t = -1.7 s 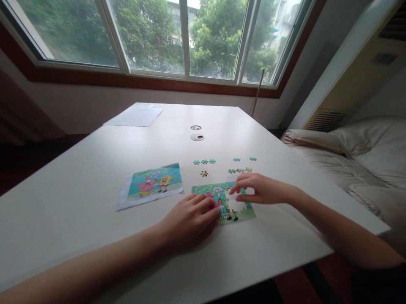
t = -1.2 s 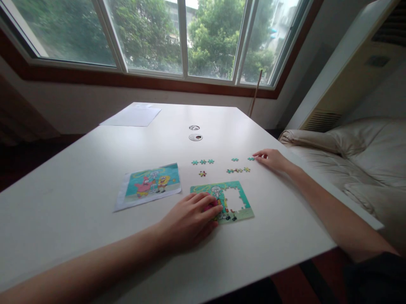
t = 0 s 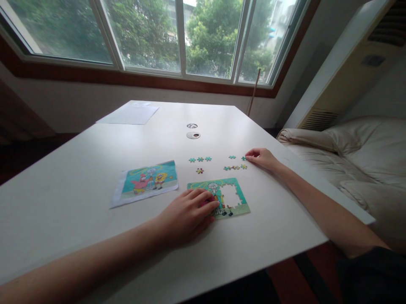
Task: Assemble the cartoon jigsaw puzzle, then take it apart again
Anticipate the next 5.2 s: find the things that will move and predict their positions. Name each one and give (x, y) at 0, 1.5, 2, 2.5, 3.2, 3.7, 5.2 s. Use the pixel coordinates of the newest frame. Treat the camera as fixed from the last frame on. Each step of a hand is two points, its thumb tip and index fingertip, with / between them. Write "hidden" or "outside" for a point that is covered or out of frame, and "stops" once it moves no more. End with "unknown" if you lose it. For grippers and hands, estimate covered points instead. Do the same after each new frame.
yellow and white jigsaw piece: (235, 167) (235, 167) (235, 167) (235, 167) (235, 167) (242, 169) (224, 195)
right hand: (247, 158)/(246, 158) (245, 168)/(245, 165) (251, 170)/(244, 165) (245, 167)/(243, 165) (242, 164)/(239, 162) (243, 173)/(242, 167) (225, 200)/(224, 195)

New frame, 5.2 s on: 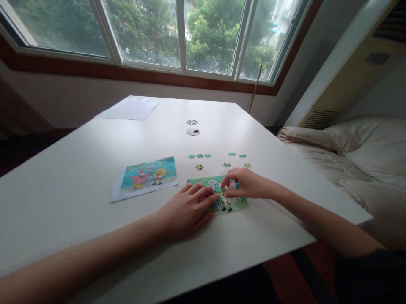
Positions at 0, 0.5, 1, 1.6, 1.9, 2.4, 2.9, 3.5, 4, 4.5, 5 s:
yellow and green jigsaw piece: (247, 165) (247, 165) (248, 164) (250, 169) (236, 181) (229, 189) stops
yellow and brown jigsaw piece: (199, 167) (199, 167) (199, 167) (199, 167) (199, 167) (199, 167) (199, 167) (199, 167) (200, 166) (210, 164) (220, 170)
left hand: (212, 214)/(222, 200) (211, 213)/(221, 199) (212, 212)/(222, 199) (217, 206)/(227, 194) (217, 206)/(228, 194) (217, 206)/(228, 194) (216, 207)/(227, 193) (198, 168)/(201, 166) (201, 168)/(203, 168) (213, 165)/(206, 165) (221, 172)/(218, 170)
right hand: (225, 196)/(224, 191) (251, 167)/(249, 165) (250, 167)/(248, 163) (252, 171)/(250, 167) (239, 183)/(240, 181) (229, 188)/(229, 186) (229, 190)/(231, 189) (235, 174)/(237, 174) (243, 202)/(231, 180) (226, 181)/(224, 177) (222, 175)/(222, 177)

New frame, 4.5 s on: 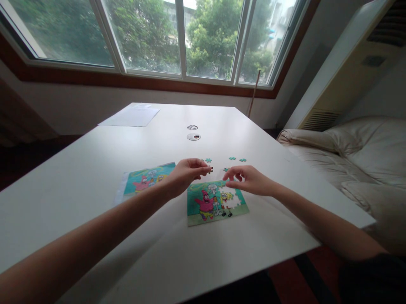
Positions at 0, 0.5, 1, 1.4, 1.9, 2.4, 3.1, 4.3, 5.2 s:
yellow and brown jigsaw piece: (210, 170) (220, 175) (224, 179) (227, 201) stops
teal jigsaw piece with dark marking: (226, 170) (226, 170) (226, 170) (226, 170) (226, 170) (226, 170) (226, 170) (239, 173) (234, 172)
left hand: (213, 170)/(206, 171) (220, 177)/(218, 175) (217, 183)/(218, 181) (210, 213)/(217, 209) (216, 217)/(224, 209) (218, 220)/(227, 206) stops
right hand: (226, 186)/(224, 181) (221, 180)/(222, 182) (228, 180)/(231, 184) (231, 202)/(233, 204) (231, 202)/(232, 206) (230, 202)/(234, 202) (230, 170)/(230, 169) (243, 171)/(240, 171) (236, 177)/(233, 173)

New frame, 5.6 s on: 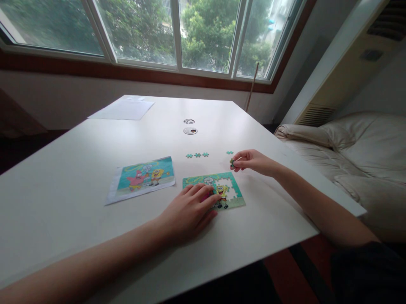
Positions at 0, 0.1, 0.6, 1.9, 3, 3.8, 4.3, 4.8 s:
teal jigsaw piece with dark marking: (232, 165) (232, 164) (230, 173) (228, 193) stops
teal jigsaw piece: (240, 154) (240, 154) (240, 154) (240, 154) (238, 156) (226, 177) (224, 180) (223, 180)
right hand: (232, 165)/(233, 164) (232, 165)/(233, 164) (231, 174)/(227, 170) (228, 195)/(228, 189) (238, 162)/(236, 160) (225, 176)/(224, 175) (223, 179)/(222, 178) (222, 180)/(221, 178)

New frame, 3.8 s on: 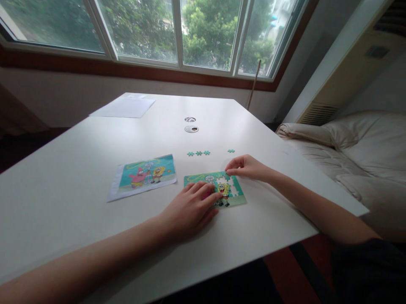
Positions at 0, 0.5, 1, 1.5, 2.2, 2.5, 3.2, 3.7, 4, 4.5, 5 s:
teal jigsaw piece: (227, 175) (225, 178) (224, 178) (224, 179) (226, 179) (225, 180) (223, 180) (222, 180) (222, 179) (243, 170) (241, 169)
left hand: (216, 209)/(225, 197) (216, 209)/(224, 197) (216, 209)/(224, 197) (216, 209)/(224, 197) (216, 209)/(225, 197) (216, 209)/(224, 197) (223, 221)/(232, 201) stops
right hand: (226, 174)/(226, 173) (224, 177)/(223, 177) (223, 178)/(223, 176) (223, 178)/(223, 177) (225, 180)/(224, 177) (225, 182)/(225, 177) (228, 181)/(222, 183) (226, 181)/(227, 182) (227, 178)/(229, 180) (244, 168)/(241, 170) (237, 157)/(235, 157)

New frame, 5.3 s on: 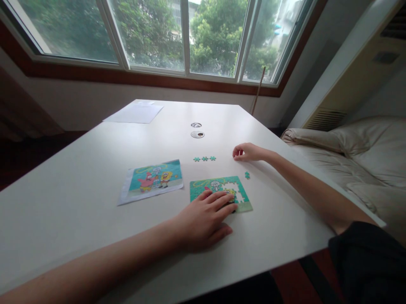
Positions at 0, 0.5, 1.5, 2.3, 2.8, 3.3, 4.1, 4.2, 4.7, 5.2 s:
teal jigsaw piece: (236, 157) (233, 167) (230, 183) hidden hidden hidden hidden hidden hidden hidden
teal jigsaw piece: (197, 160) (197, 160) (197, 160) (197, 160) (198, 159) (226, 181) (227, 183) (227, 183) (227, 186) (226, 186)
left hand: (232, 231)/(240, 209) (232, 231)/(240, 209) (232, 230)/(239, 209) (223, 221)/(223, 198) (223, 221)/(222, 197) (222, 220)/(222, 198) stops
right hand: (236, 159)/(235, 158) (234, 171)/(232, 169) (230, 185)/(229, 180) (203, 159)/(201, 157) (201, 162)/(202, 160) (227, 182)/(226, 181) (227, 184)/(227, 183) (228, 185)/(228, 185) (229, 186)/(228, 187) (216, 159)/(213, 156)

